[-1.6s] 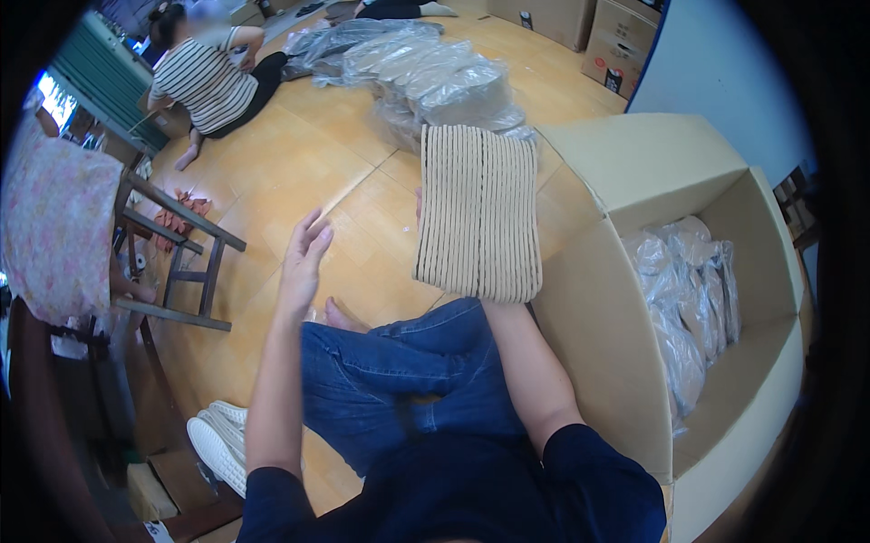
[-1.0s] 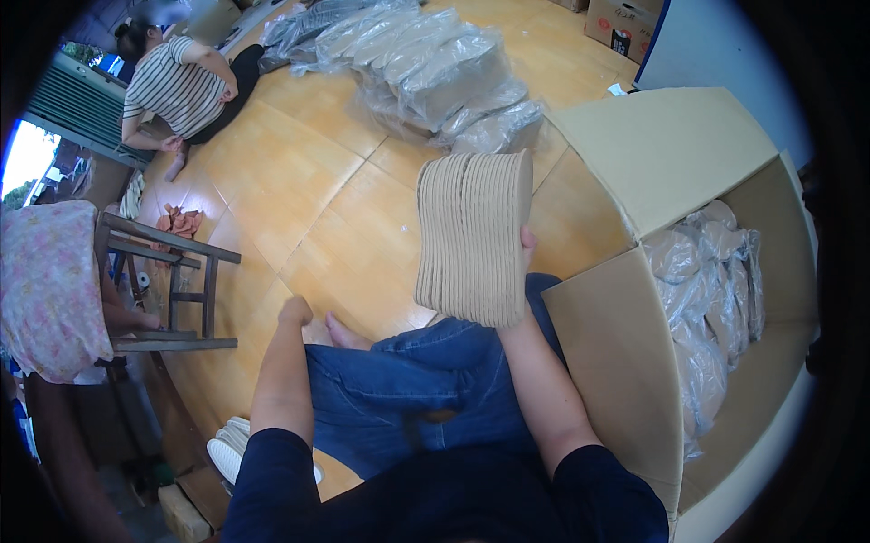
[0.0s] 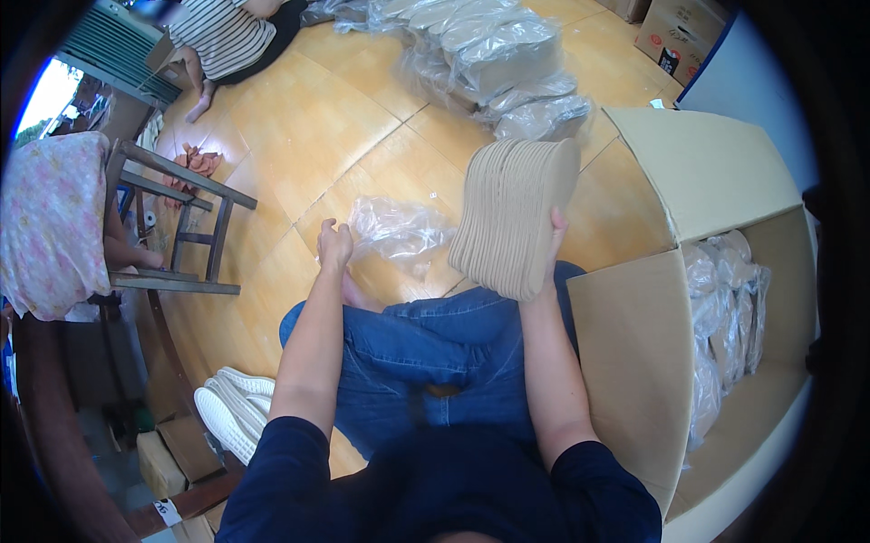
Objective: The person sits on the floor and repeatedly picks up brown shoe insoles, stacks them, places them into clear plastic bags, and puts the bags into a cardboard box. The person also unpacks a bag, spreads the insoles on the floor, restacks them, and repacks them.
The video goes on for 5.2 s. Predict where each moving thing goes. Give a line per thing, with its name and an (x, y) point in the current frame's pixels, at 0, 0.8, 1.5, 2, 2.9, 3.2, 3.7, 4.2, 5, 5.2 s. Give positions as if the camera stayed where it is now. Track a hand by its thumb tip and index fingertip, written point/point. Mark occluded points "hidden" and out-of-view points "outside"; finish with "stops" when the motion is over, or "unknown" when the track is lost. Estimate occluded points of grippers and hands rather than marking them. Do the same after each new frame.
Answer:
stack of brown insoles: (514, 217) (511, 224) (491, 222) (497, 220) (443, 237) (423, 236) (415, 245) stops
clear plastic bag: (398, 229) (354, 182) (399, 186) (401, 153) (426, 128) (430, 127) (436, 147) (400, 123) (423, 128) (425, 129)
left hand: (346, 228)/(332, 224) (309, 200)/(306, 205) (376, 230)/(370, 212) (390, 186)/(393, 180) (406, 180)/(415, 138) (402, 188)/(416, 144) (388, 190)/(410, 149) (373, 183)/(385, 156) (394, 206)/(380, 180) (392, 188)/(381, 178)
right hand: (557, 208)/(512, 189) (555, 210)/(509, 191) (518, 210)/(479, 200) (527, 207)/(490, 196) (452, 272)/(445, 213) (421, 268)/(457, 200) (421, 277)/(427, 214) (416, 255)/(438, 214) (419, 252)/(442, 215) (419, 259)/(436, 213)

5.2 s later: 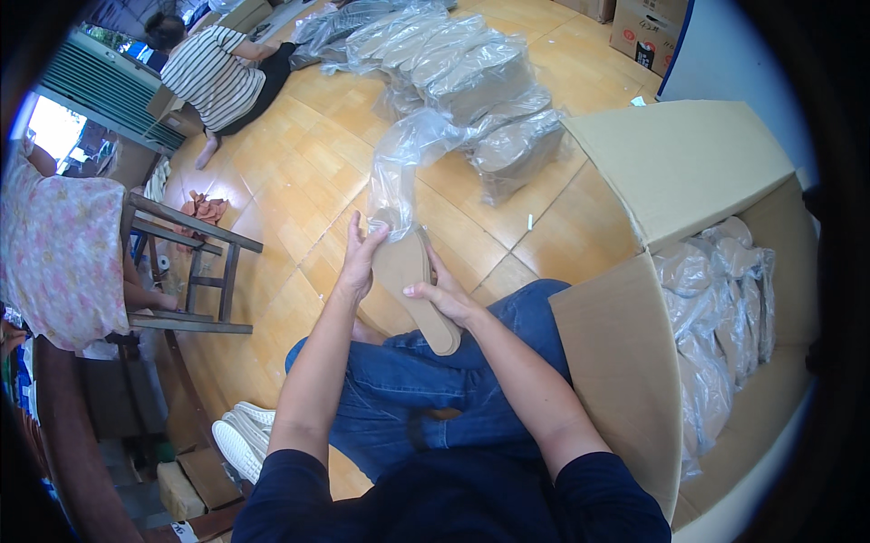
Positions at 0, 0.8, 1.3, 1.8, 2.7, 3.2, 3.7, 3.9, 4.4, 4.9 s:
stack of brown insoles: (411, 278) (405, 295) (420, 300) (421, 301) (433, 278) (430, 282) stops
clear plastic bag: (405, 166) (400, 186) (460, 211) (460, 220) (469, 181) (426, 211) (412, 206) (412, 206) (412, 209) (414, 214)
left hand: (379, 226)/(371, 217) (366, 268)/(381, 241) (408, 305)/(368, 233) (408, 314)/(368, 243) (389, 238)/(410, 233) (383, 246)/(389, 245) (391, 249)/(395, 256) (387, 252)/(395, 257) (390, 269)/(392, 263) (386, 272)/(391, 268)
right hand: (408, 291)/(425, 245) (413, 257)/(432, 242) (414, 234)/(417, 225) (426, 235)/(425, 223) (440, 228)/(458, 214) (441, 224)/(455, 224) (434, 231)/(449, 226) (436, 237)/(447, 237) (454, 242)/(449, 239) (458, 250)/(454, 246)

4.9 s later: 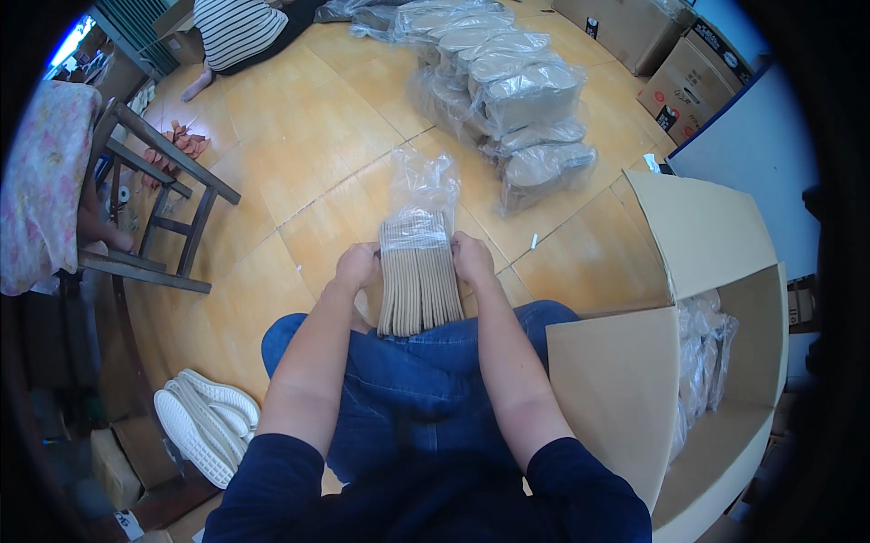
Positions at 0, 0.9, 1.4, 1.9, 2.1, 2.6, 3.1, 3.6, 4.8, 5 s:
stack of brown insoles: (417, 271) (424, 276) (424, 274) (394, 250) (411, 259) (419, 262) (419, 283) (414, 290) (388, 296) (375, 285)
clear plastic bag: (420, 204) (428, 247) (427, 249) (397, 261) (407, 258) (414, 254) (412, 274) (410, 271) (379, 280) (366, 269)
left hand: (376, 256)/(381, 253) (384, 306)/(384, 302) (384, 310)/(384, 302) (325, 230)/(330, 244) (327, 233)/(331, 248) (333, 232)/(338, 253) (329, 250)/(339, 264) (349, 263)/(349, 242) unknown
right hand: (457, 251)/(453, 246) (467, 304)/(464, 299) (463, 302)/(463, 295) (451, 208)/(448, 227) (461, 217)/(458, 235) (477, 218)/(476, 240) (476, 237)/(472, 252) (434, 277)/(449, 251) (395, 255)/(406, 250) (395, 250)/(408, 242)

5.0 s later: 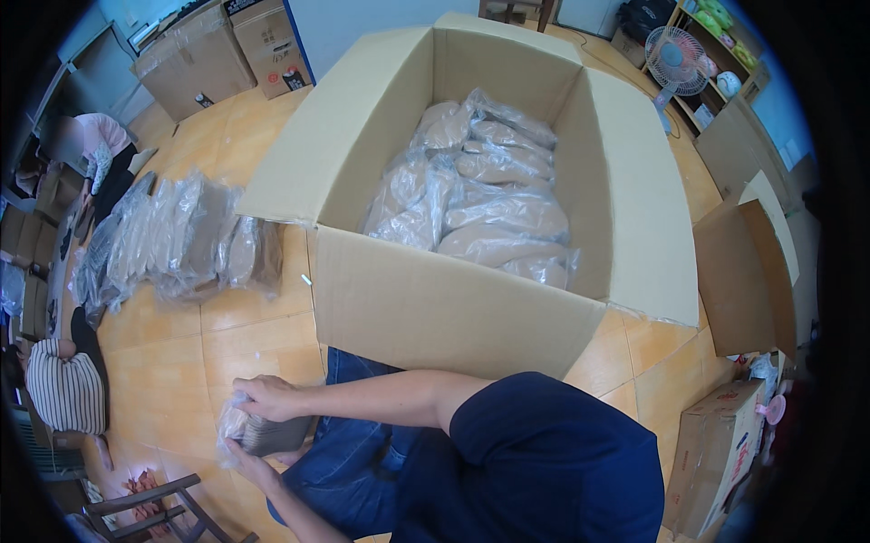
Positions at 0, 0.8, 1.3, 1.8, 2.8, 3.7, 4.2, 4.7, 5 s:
stack of brown insoles: (268, 429) (187, 452) (212, 404) (474, 89) (502, 194) (489, 176) hidden hidden hidden
clear plastic bag: (253, 429) (180, 453) (223, 405) (487, 92) (504, 193) (489, 176) hidden hidden hidden
stack of brown insoles: (254, 252) (254, 252) (254, 252) (254, 252) (254, 252) (254, 252) (254, 252) (249, 256) (246, 341)
clear plastic bag: (254, 252) (254, 252) (254, 252) (254, 252) (254, 252) (254, 252) (254, 252) (249, 256) (245, 342)
left hand: (223, 440)/(228, 431) (141, 508)/(120, 489) (350, 524)/(311, 509) (324, 369)/(298, 342) (283, 396)/(274, 385) (272, 433)/(264, 424) (268, 378)/(259, 373) (248, 371)/(245, 368) (228, 391)/(240, 388)
right hand: (240, 407)/(242, 394) (271, 404)/(268, 468) (243, 290)/(172, 329) (513, 38)/(469, 64) (499, 177)/(498, 192) (448, 127)/(451, 130) (207, 258)/(204, 237) (261, 317)/(265, 310) (241, 402)/(248, 395)

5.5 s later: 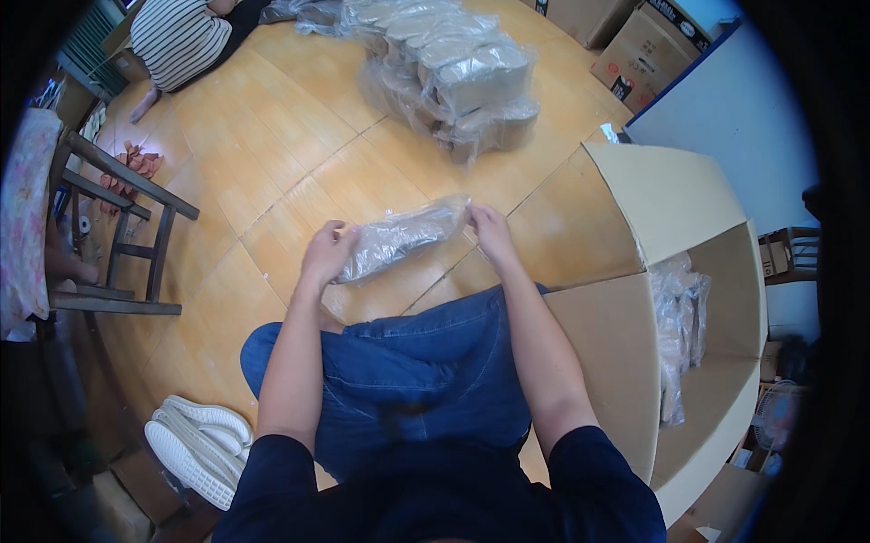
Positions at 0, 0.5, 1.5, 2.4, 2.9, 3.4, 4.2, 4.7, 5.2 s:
stack of brown insoles: (400, 240) (384, 233) (374, 242) (368, 256) (361, 262) (357, 234) (393, 270) (402, 246) (332, 213)
clear plastic bag: (402, 239) (390, 230) (374, 242) (369, 256) (362, 263) (358, 225) (405, 209) (185, 168) (279, 281)
left hand: (353, 229)/(338, 223) (304, 227)/(316, 228) (291, 219)/(305, 219) (302, 216)/(334, 221) (306, 224)/(331, 233) (294, 205)/(318, 194) (233, 109)/(255, 98) (83, 196)/(92, 189) (261, 310)/(258, 302)
right hand: (476, 209)/(465, 211) (449, 209)/(437, 192) (416, 238)/(424, 216) (385, 259)/(382, 256) (371, 261)/(365, 271) (390, 242)/(368, 242) (459, 281)/(383, 253) (465, 264)/(404, 234) (412, 251)/(403, 259)

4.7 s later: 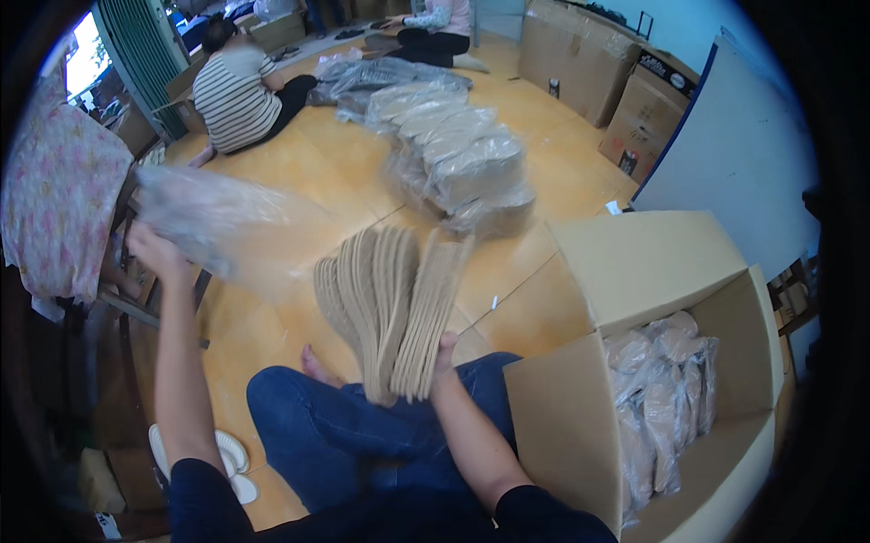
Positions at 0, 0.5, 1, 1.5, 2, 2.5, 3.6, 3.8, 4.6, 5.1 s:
stack of brown insoles: (387, 312) (338, 281) stops
clear plastic bag: (228, 227) (295, 335) (291, 352) stops
small bunch of brown insoles: hidden (436, 322) (438, 321) (446, 321) (454, 315) (384, 259) (384, 275) (380, 280) (352, 263) (400, 291)
left hand: (147, 224)/(155, 221) (280, 362)/(278, 355) (293, 405)/(293, 395) (245, 318)/(246, 310) (455, 328)/(444, 295) (381, 314)/(385, 280) (374, 302)/(380, 285) (382, 302)/(382, 284) (358, 276)/(366, 278) (396, 299)/(395, 290)
right hand: (440, 332)/(395, 305) (414, 326)/(409, 334) (439, 309)/(419, 325) (444, 314)/(425, 319) (432, 322)/(448, 327) (366, 319)/(389, 286) (400, 288)/(401, 270) (402, 284)/(397, 273) (430, 302)/(447, 298) (404, 281)/(410, 273)

